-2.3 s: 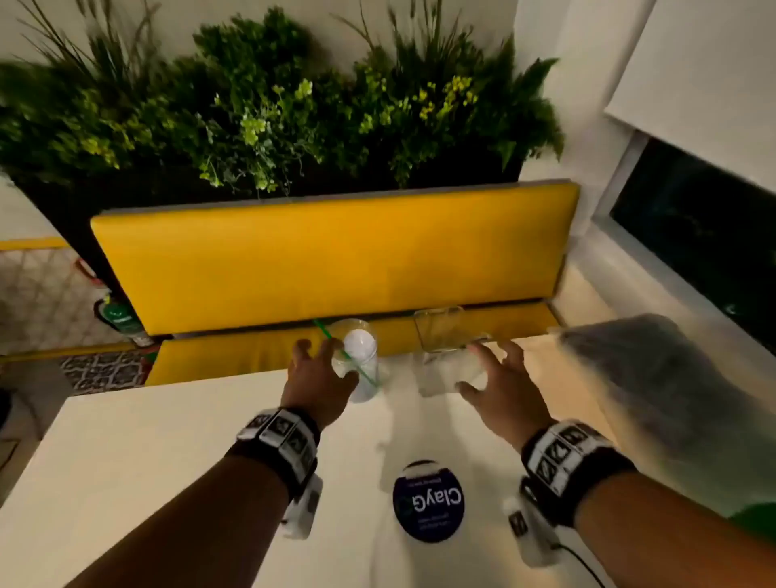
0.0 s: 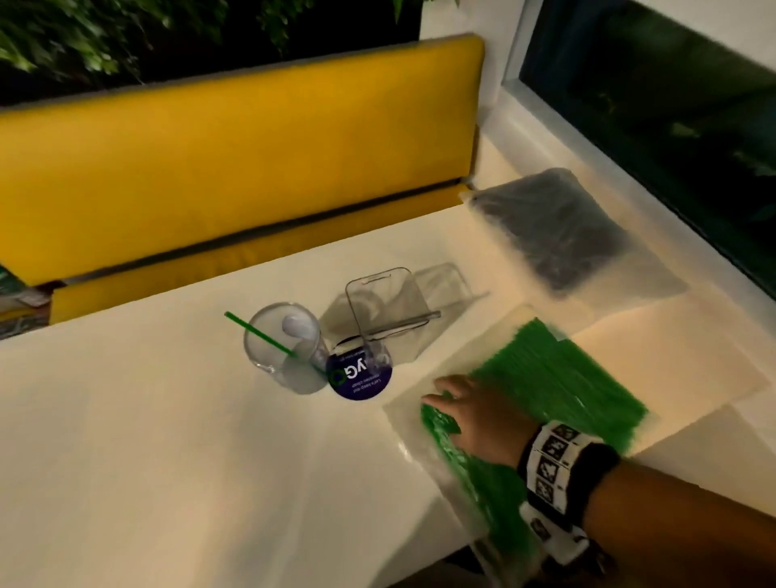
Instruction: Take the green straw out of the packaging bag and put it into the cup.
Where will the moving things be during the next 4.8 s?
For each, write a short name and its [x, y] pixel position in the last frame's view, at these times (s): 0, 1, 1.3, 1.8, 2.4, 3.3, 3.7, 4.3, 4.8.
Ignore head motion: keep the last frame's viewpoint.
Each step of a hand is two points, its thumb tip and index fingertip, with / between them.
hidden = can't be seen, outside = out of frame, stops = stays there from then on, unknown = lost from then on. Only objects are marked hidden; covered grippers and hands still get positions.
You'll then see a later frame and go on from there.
clear bag of green straws: hidden hidden [369, 469] [352, 475] [342, 476] [348, 456] [351, 442] [374, 436] [417, 435]

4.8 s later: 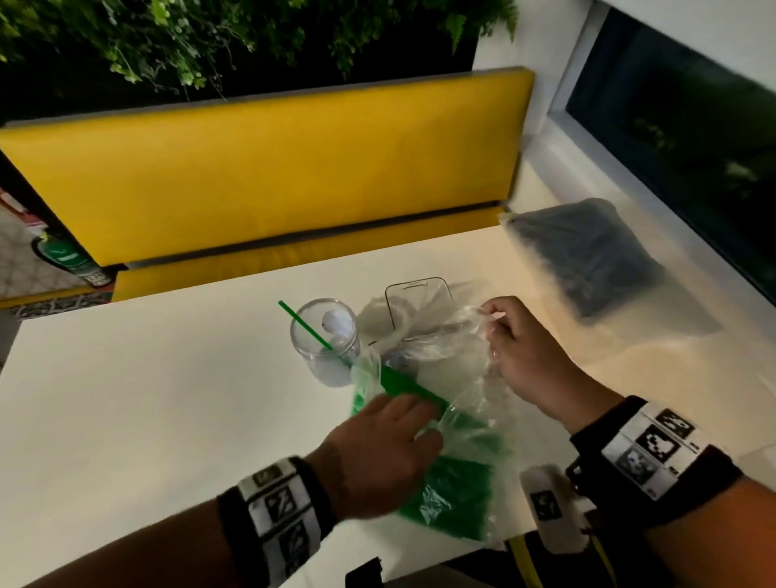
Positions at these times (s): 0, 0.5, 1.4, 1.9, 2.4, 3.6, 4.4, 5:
clear bag of green straws: [443, 430] [436, 462] [424, 472] [430, 469] [409, 448] [409, 447] [386, 434] [384, 431]
bunch of green straws: hidden hidden [439, 428] [443, 420] [446, 414] [437, 378] [283, 270] [326, 302]
left hand: [420, 460]/[424, 442] [451, 416]/[458, 408] [420, 436]/[425, 408] [441, 419]/[441, 409] [445, 411]/[441, 409] [451, 392]/[457, 367] [280, 237]/[271, 230] [337, 306]/[286, 264]
right hand: [490, 322]/[478, 315] [459, 373]/[446, 386] [449, 429]/[444, 416] [449, 392]/[442, 401] [456, 385]/[439, 382] [453, 398]/[444, 406] [453, 404]/[431, 410] [455, 405]/[431, 410]

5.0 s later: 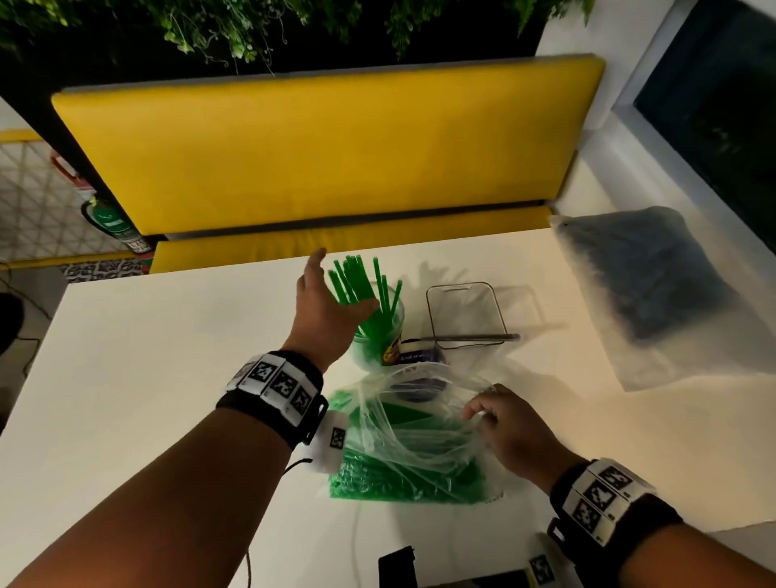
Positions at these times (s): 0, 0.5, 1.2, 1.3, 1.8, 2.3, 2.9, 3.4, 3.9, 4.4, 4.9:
clear bag of green straws: [412, 439] [426, 449] [414, 476] [414, 474] [421, 473] [407, 470] [406, 469] [404, 468] [406, 470] [407, 475] [417, 479]
bunch of green straws: hidden hidden [437, 445] [438, 432] [459, 432] [332, 255] [356, 280] hidden hidden hidden hidden
left hand: [376, 303]/[326, 255] [448, 415]/[460, 411] [447, 454]/[422, 453] [432, 440]/[424, 437] [456, 442]/[458, 439] [328, 204]/[319, 204] [371, 247]/[356, 247] [412, 317]/[416, 280] [366, 298]/[364, 285] [436, 348]/[427, 350] [437, 451]/[430, 454]
right hand: [490, 420]/[464, 423] [456, 433]/[444, 427] [453, 434]/[450, 447] [459, 420]/[454, 419] [471, 431]/[452, 410] [469, 445]/[448, 423] [474, 441]/[449, 424] [471, 441]/[446, 424] [470, 439]/[446, 426] [452, 437]/[446, 424] [460, 459]/[443, 460]

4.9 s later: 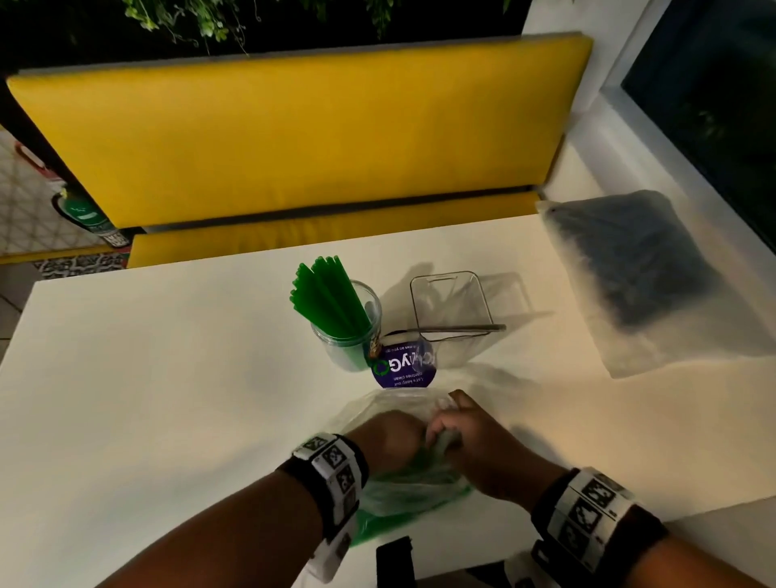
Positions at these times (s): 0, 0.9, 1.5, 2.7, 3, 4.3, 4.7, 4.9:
clear bag of green straws: [403, 475] [386, 463] [395, 492] [377, 473] [378, 471] [378, 473] [378, 477] [391, 492]
bunch of green straws: hidden [419, 425] [420, 397] [301, 248] [322, 288] hidden hidden hidden
left hand: [424, 445]/[418, 447] [415, 420]/[418, 423] [441, 429]/[448, 420] [319, 217]/[309, 219] [339, 250]/[291, 202] [398, 287]/[385, 244] [396, 279]/[382, 258] [437, 417]/[430, 428]
right hand: [447, 453]/[429, 455] [421, 428]/[421, 404] [445, 420]/[439, 424] [439, 431]/[430, 427] [443, 432]/[433, 430] [431, 428]/[433, 434] [436, 442]/[429, 427] [443, 437]/[418, 410]

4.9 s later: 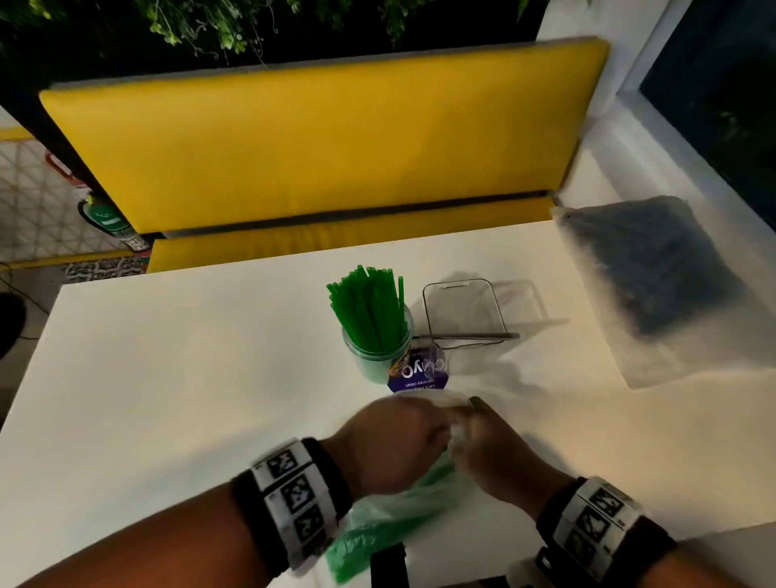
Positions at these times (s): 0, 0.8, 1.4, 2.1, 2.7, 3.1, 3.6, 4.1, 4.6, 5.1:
clear bag of green straws: [403, 500] [395, 469] [388, 451] [388, 478] [365, 464] [365, 464] [365, 464] [365, 464] [365, 464] [381, 508]
bunch of green straws: hidden [427, 456] [421, 430] [379, 405] [327, 256] [334, 243] [365, 299] hidden hidden hidden
left hand: [449, 426]/[442, 437] [442, 454]/[421, 456] [417, 437]/[425, 438] [413, 422]/[419, 413] [342, 228]/[344, 230] [341, 205]/[338, 210] [396, 280]/[364, 205] [390, 290]/[391, 273] [406, 312]/[395, 280] [401, 428]/[411, 438]
right hand: [455, 445]/[430, 417] [436, 438]/[439, 435] [463, 427]/[437, 424] [432, 401]/[417, 376] [398, 374]/[390, 354] [396, 371]/[385, 348] [387, 354]/[385, 344] [382, 358]/[383, 349] [383, 362]/[383, 345] [421, 426]/[408, 367]

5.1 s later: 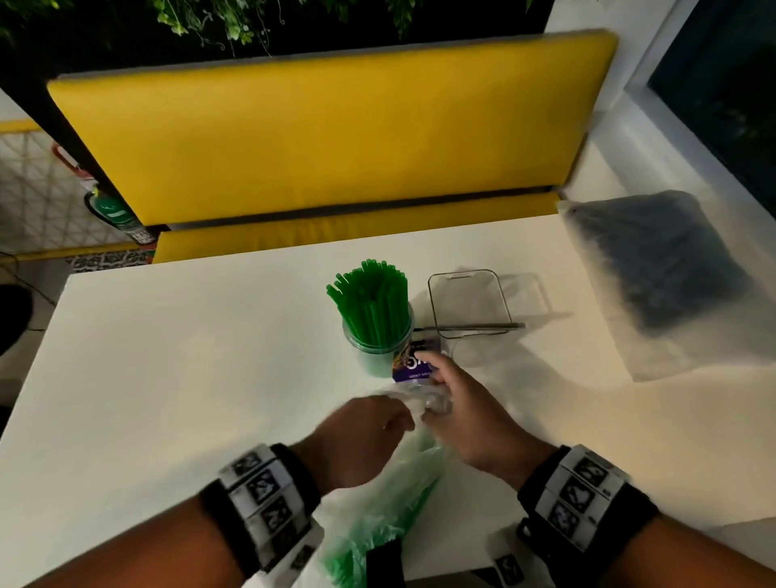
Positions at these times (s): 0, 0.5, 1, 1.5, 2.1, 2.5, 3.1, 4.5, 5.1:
round clear plastic cup: [378, 341] [378, 341] [378, 341] [378, 341] [378, 341] [378, 341] [376, 332] [384, 331] [399, 323]
clear bag of green straws: [386, 491] [394, 440] [376, 447] [373, 442] [372, 434] [418, 447] [366, 461] stops
bunch of green straws: hidden [422, 450] [415, 451] [422, 446] [420, 431] [387, 408] [332, 220] [344, 254] [389, 291]
left hand: [405, 416]/[415, 426] [434, 454]/[412, 422] [415, 459]/[409, 426] [421, 451]/[421, 442] [421, 437]/[427, 433] [416, 412]/[421, 394] [349, 187]/[343, 174] [365, 237]/[349, 218] [408, 303]/[392, 250]
right hand: [426, 414]/[413, 356] [448, 444]/[429, 401] [428, 440]/[429, 428] [440, 421]/[436, 409] [439, 413]/[421, 404] [443, 390]/[444, 395] [391, 359]/[395, 347] [384, 332]/[393, 340] [383, 338]/[388, 331]

